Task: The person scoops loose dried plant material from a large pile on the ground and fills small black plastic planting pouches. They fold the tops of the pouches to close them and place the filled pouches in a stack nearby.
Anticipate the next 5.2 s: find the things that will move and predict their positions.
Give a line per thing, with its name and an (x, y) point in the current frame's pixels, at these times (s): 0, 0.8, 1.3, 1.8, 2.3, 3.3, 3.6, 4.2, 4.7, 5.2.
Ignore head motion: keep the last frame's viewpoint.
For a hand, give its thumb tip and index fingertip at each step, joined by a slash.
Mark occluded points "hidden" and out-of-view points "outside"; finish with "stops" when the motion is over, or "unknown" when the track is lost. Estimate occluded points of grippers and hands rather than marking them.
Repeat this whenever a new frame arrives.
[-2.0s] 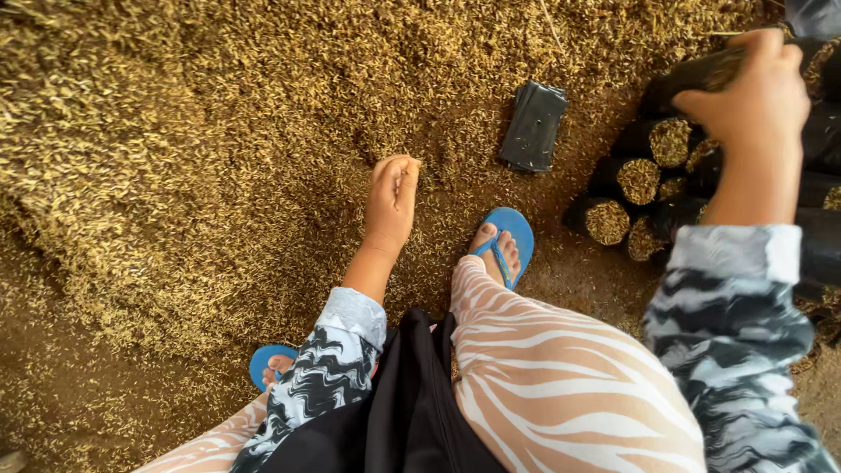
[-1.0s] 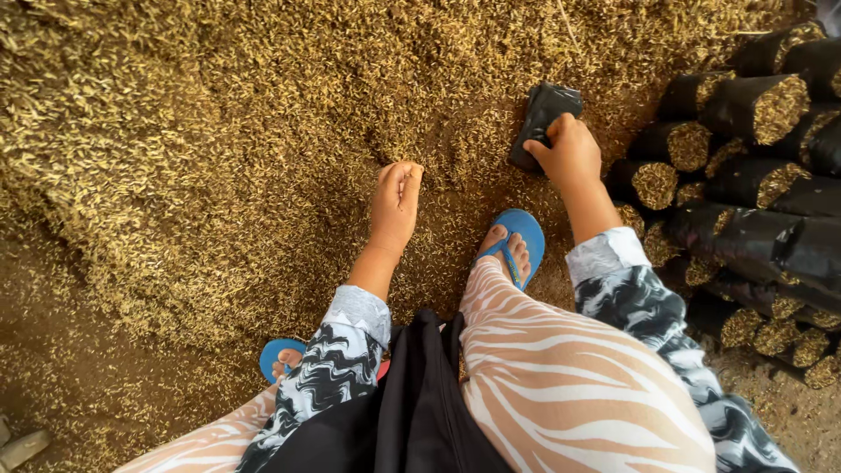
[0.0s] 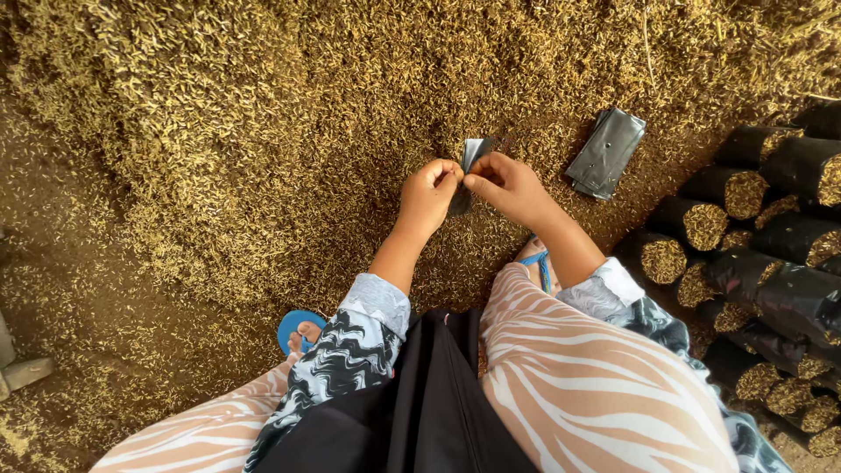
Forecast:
black plastic planting pouch: (469, 168) (457, 167) (456, 158) (472, 142) (452, 146) (451, 148) (450, 149) (459, 171) (472, 161) (449, 182)
left hand: (457, 173)/(460, 172) (444, 168)/(440, 179) (433, 158)/(428, 159) (440, 173)/(433, 169) (452, 176)/(438, 174) (417, 161)/(414, 157) (411, 159)/(408, 154) (433, 164)/(430, 150) (440, 187)/(446, 180) (425, 157)/(413, 168)
right hand: (469, 183)/(475, 178) (467, 173)/(474, 167) (471, 176)/(481, 156) (506, 149)/(507, 134) (471, 169)/(496, 138) (474, 152)/(488, 146) (466, 183)/(475, 170) (467, 151)/(469, 171) (494, 125)/(473, 136) (438, 211)/(427, 188)

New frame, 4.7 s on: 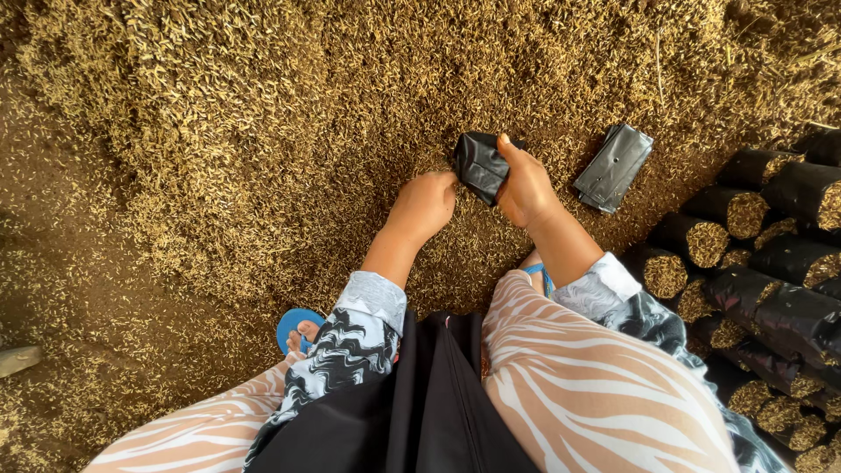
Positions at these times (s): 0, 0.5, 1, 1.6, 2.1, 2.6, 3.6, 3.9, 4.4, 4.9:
black plastic planting pouch: (481, 166) (459, 186) (454, 182) (455, 171) (437, 161) (415, 152) (439, 172) (436, 180) stops
left hand: (448, 190)/(454, 183) (436, 159)/(423, 169) (428, 167)/(421, 155) (456, 188)/(441, 169) (416, 162)/(414, 159) (389, 155)/(386, 157) (421, 172)/(416, 171) (423, 174)/(419, 172) (421, 172)/(411, 177) (431, 168)/(423, 167)
right hand: (506, 131)/(485, 141) (447, 214)/(437, 190) (478, 162)/(452, 160) (490, 141)/(434, 161) (512, 179)/(503, 168) (477, 162)/(479, 135) (456, 130)/(455, 117) (434, 171)/(434, 153) (464, 174)/(465, 160) (443, 128)/(434, 80)

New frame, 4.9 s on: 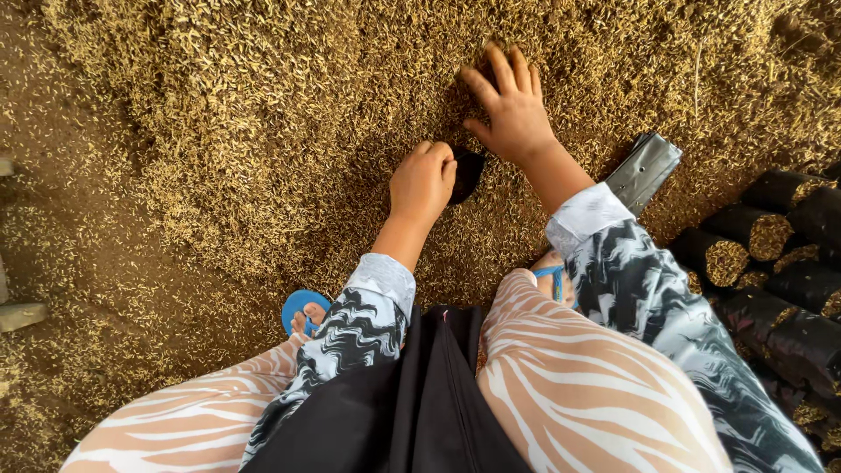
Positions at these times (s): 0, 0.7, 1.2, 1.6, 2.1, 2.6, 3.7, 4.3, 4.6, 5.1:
black plastic planting pouch: (465, 175) (452, 176) (457, 180) (457, 178) (455, 185) (452, 188) (438, 166) (432, 175) (444, 171) (458, 176)
left hand: (455, 162)/(447, 161) (445, 177)/(431, 195) (440, 190)/(429, 206) (435, 184)/(419, 201) (439, 182)/(422, 188) (434, 175)/(429, 164) (413, 154)/(408, 158) (412, 161)/(406, 165) (423, 164)/(419, 165) (442, 182)/(426, 174)
right hand: (471, 123)/(468, 73) (480, 165)/(482, 153) (473, 189)/(486, 163) (527, 104)/(553, 74) (491, 156)/(492, 141) (464, 169)/(456, 164) (509, 188)/(488, 181) (475, 190)/(453, 177) (467, 149)/(465, 137) (478, 170)/(486, 156)

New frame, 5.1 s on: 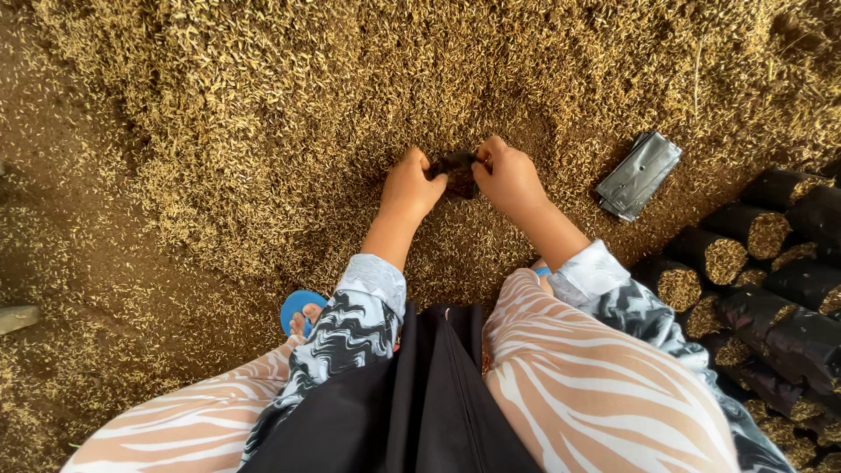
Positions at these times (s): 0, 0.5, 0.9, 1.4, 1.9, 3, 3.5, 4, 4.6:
left hand: (440, 181)/(424, 173) (442, 169)/(432, 167) (442, 169)/(435, 169) (451, 176)/(437, 156) (458, 185)/(431, 182) (445, 186)/(437, 193) stops
right hand: (477, 168)/(484, 154) (479, 208)/(461, 174) (473, 205)/(456, 177) (512, 96)/(527, 55) (510, 108)/(509, 80) (477, 212)/(452, 171) (500, 175)/(490, 166) (539, 107)/(542, 75) (491, 139)/(494, 109)

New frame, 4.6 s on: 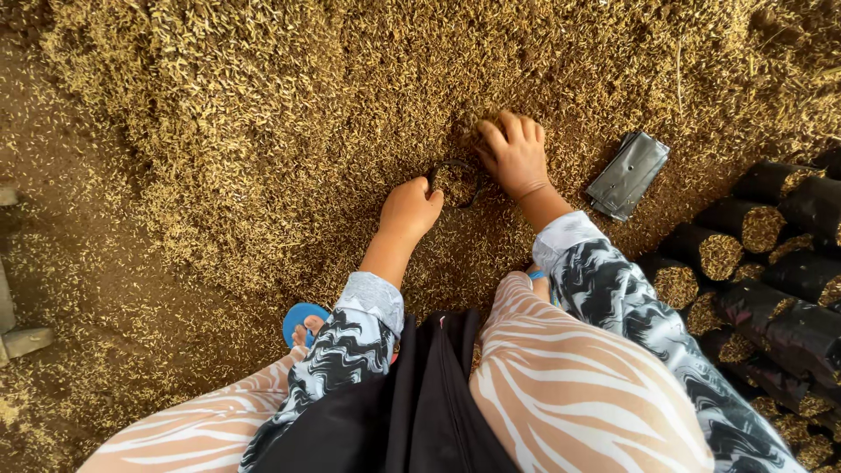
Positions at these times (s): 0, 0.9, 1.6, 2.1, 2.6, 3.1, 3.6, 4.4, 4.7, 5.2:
left hand: (440, 193)/(427, 206) (440, 194)/(432, 199) (450, 196)/(440, 218) (450, 199)/(438, 214) (443, 199)/(431, 211) (444, 198)/(427, 209) (441, 194)/(433, 195) (443, 192)/(434, 195) (450, 177)/(439, 162) (440, 174)/(423, 185)
right hand: (481, 148)/(482, 118) (466, 217)/(448, 184) (482, 221)/(460, 194) (500, 205)/(477, 185) (488, 136)/(498, 92) (471, 140)/(459, 123) (461, 191)/(455, 176) (479, 212)/(456, 189) (465, 181)/(479, 170) (467, 177)/(470, 157)

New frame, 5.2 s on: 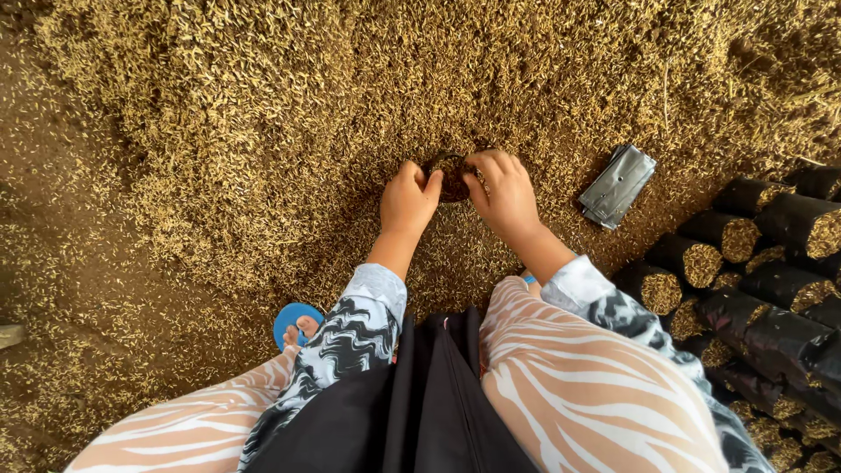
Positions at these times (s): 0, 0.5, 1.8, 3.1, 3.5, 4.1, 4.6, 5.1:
black plastic planting pouch: (452, 179) (449, 176) (445, 179) (445, 179) (516, 179) (735, 246) (742, 243) (759, 245)
left hand: (439, 174)/(421, 185) (448, 191)/(434, 202) (432, 172)/(424, 177) (440, 179)/(431, 182) (503, 170)/(486, 179) (582, 194)/(571, 194) (581, 193)/(570, 195) (573, 192)/(563, 192)
right hand: (466, 176)/(470, 157) (485, 214)/(460, 186) (444, 226)/(445, 177) (443, 213)/(444, 152) (505, 197)/(522, 156) (716, 262)/(758, 227) (724, 245)/(770, 215) (597, 190)/(617, 185)

